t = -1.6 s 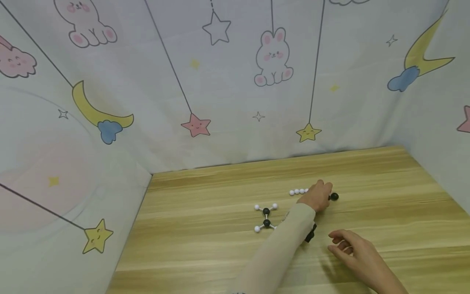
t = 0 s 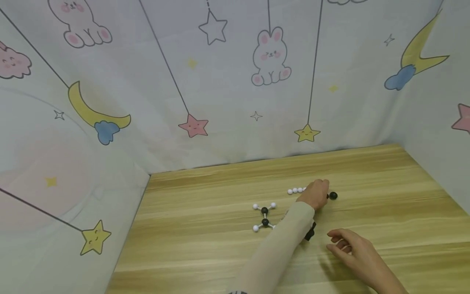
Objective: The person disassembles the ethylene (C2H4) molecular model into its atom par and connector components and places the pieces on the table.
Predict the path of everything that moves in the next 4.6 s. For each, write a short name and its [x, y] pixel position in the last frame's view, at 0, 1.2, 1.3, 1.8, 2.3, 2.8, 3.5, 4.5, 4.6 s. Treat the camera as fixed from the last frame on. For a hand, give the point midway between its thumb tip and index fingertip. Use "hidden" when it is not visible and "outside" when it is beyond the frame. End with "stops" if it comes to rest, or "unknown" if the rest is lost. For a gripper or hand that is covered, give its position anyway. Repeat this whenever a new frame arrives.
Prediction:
ball-and-stick molecular model: [265, 221] [265, 221] [265, 221] [265, 221] [265, 221] [266, 227] [279, 231] [268, 237] [261, 233]
black atom ball: [264, 211] [264, 211] [264, 211] [264, 211] [264, 211] [264, 210] [282, 212] [273, 217] [266, 214]
white atom ball: [273, 205] [273, 205] [273, 205] [273, 205] [273, 205] [273, 206] [295, 209] [290, 217] [297, 213]
white atom ball: [255, 207] [255, 207] [255, 207] [255, 207] [253, 206] [252, 205] hidden [268, 205] [258, 203]
white atom ball: hidden hidden hidden hidden [275, 228] [273, 229] [288, 237] [275, 245] [270, 241]
white connector stick: [269, 207] [269, 207] [269, 207] [269, 207] [269, 208] [268, 208] [289, 210] [282, 218] [275, 214]
left hand: [321, 193] [323, 192] [324, 192] [312, 191] [277, 198] [260, 211] [281, 212] [274, 217] [265, 213]
right hand: [320, 237] [318, 236] [318, 236] [316, 235] [313, 235] [312, 236] [293, 212] [285, 215] [293, 212]

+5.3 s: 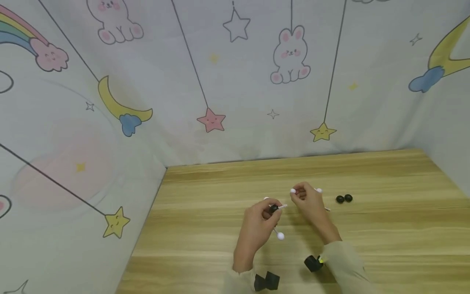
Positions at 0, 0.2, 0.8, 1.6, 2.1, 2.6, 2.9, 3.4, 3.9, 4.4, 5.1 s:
ball-and-stick molecular model: [275, 223] [278, 226] [273, 224] [260, 209] [262, 207] [239, 201] [248, 202] [254, 203] [256, 202] [259, 204] [271, 212]
black atom ball: [274, 208] [277, 211] [270, 211] [259, 198] [262, 194] [238, 193] [247, 192] [253, 193] [257, 192] [260, 193] [272, 199]
white atom ball: [293, 191] [284, 191] [275, 192] hidden hidden [274, 193] stops
white atom ball: [266, 198] [270, 201] [262, 200] hidden hidden hidden hidden hidden [260, 189] [267, 191] [283, 196]
white atom ball: [281, 236] [284, 239] [278, 239] [267, 221] [268, 217] [246, 211] [254, 211] [259, 213] hidden hidden [279, 222]
white connector stick: [283, 207] [286, 210] [279, 208] [267, 196] [268, 194] [290, 192] [303, 191] [306, 205] [306, 207] [307, 207] hidden
left hand: [277, 207] [280, 211] [275, 209] [260, 196] [263, 194] [241, 191] [247, 191] [253, 192] [256, 190] [258, 192] [271, 196]
right hand: [287, 190] [279, 191] [270, 192] [266, 189] [265, 193] unknown

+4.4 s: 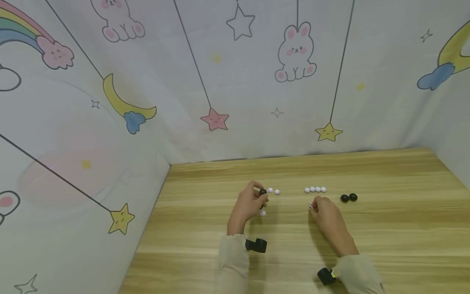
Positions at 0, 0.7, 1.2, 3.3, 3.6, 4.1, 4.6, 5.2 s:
ball-and-stick molecular model: [262, 204] [273, 212] [274, 213] [254, 214] [259, 214] [262, 215] stops
black atom ball: [263, 192] [275, 198] [277, 200] [256, 202] [260, 201] [263, 202] stops
white atom ball: [270, 190] [286, 195] [288, 197] hidden [293, 188] [285, 191] stops
white atom ball: hidden [282, 221] [285, 223] [265, 222] [269, 221] [272, 223] stops
white connector stick: hidden [281, 197] [282, 198] [262, 199] [267, 198] [270, 200] stops
left hand: [262, 191] [275, 195] [276, 198] [257, 200] [260, 199] [263, 200] stops
right hand: [307, 207] [280, 193] [281, 194] unknown

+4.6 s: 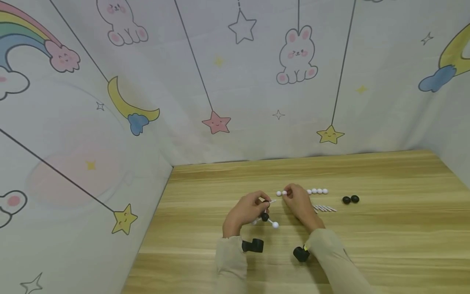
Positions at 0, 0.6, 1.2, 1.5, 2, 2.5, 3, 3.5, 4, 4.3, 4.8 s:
ball-and-stick molecular model: [264, 216] [265, 217] [265, 215] [266, 217] [269, 218] [254, 212] [259, 210] [261, 210] [265, 211] [267, 211] [274, 215]
black atom ball: [266, 204] [267, 204] [268, 202] [270, 204] [272, 203] [255, 197] [261, 195] [264, 196] [266, 197] [268, 198] [281, 203]
white atom ball: [275, 225] [275, 224] [275, 225] [276, 227] [277, 229] [262, 220] [269, 217] [271, 219] [273, 218] [273, 220] [277, 226]
white connector stick: [272, 202] [273, 201] [274, 200] [275, 202] [278, 203] [299, 195] [309, 205] [312, 210] [313, 210] [313, 210] hidden
white connector stick: hidden hidden hidden hidden hidden hidden hidden hidden hidden [267, 204] [278, 209]
left hand: [266, 201] [266, 201] [267, 200] [268, 202] [270, 202] [256, 196] [259, 193] [262, 194] [264, 197] [265, 198] [272, 206]
right hand: [279, 192] [278, 192] [272, 195] [271, 200] [274, 200] [294, 194] [305, 204] [307, 211] [307, 211] [306, 209] [277, 200]

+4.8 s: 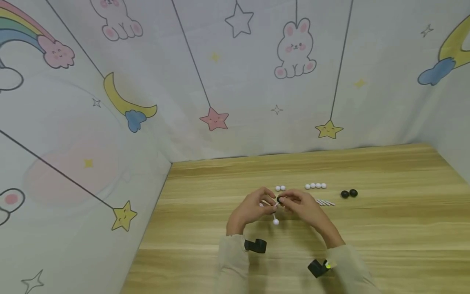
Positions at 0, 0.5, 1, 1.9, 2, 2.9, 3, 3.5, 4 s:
ball-and-stick molecular model: [273, 211] [275, 210] [274, 209] [272, 208] [271, 210] [263, 207] stops
black atom ball: [280, 198] [282, 197] [280, 195] [279, 194] [288, 193] [357, 183] [362, 186] [362, 193] [363, 193]
white atom ball: [275, 221] [278, 220] [278, 218] [277, 216] [275, 220] [267, 216] stops
white connector stick: [277, 204] [279, 202] [277, 201] [277, 200] [276, 203] [265, 200] stops
left hand: [271, 202] [273, 202] [272, 201] [270, 200] [269, 201] [260, 199] stops

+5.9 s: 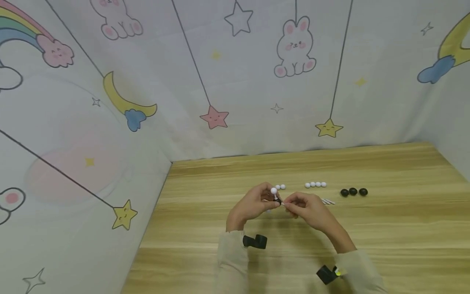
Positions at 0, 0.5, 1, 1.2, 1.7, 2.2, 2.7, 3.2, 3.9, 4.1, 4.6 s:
ball-and-stick molecular model: [278, 200] [279, 199] [273, 194] [257, 186] [264, 188] [266, 192] [270, 195] [274, 201] [263, 198] stops
white atom ball: [273, 190] [275, 189] [270, 185] [254, 178] [263, 180] [272, 183] [281, 190] [286, 198] [308, 185] [303, 187] [291, 188]
white connector stick: [283, 204] [285, 204] [290, 204] [306, 200] [311, 206] [311, 207] hidden hidden [311, 207] [311, 207] hidden
left hand: [274, 198] [275, 197] [269, 193] [257, 188] [262, 190] [265, 191] [269, 195] [275, 203] [263, 199] stops
right hand: [279, 203] [282, 204] [288, 205] [302, 201] [307, 207] [309, 208] [294, 195] [280, 197] [300, 182] [294, 185] [285, 188]

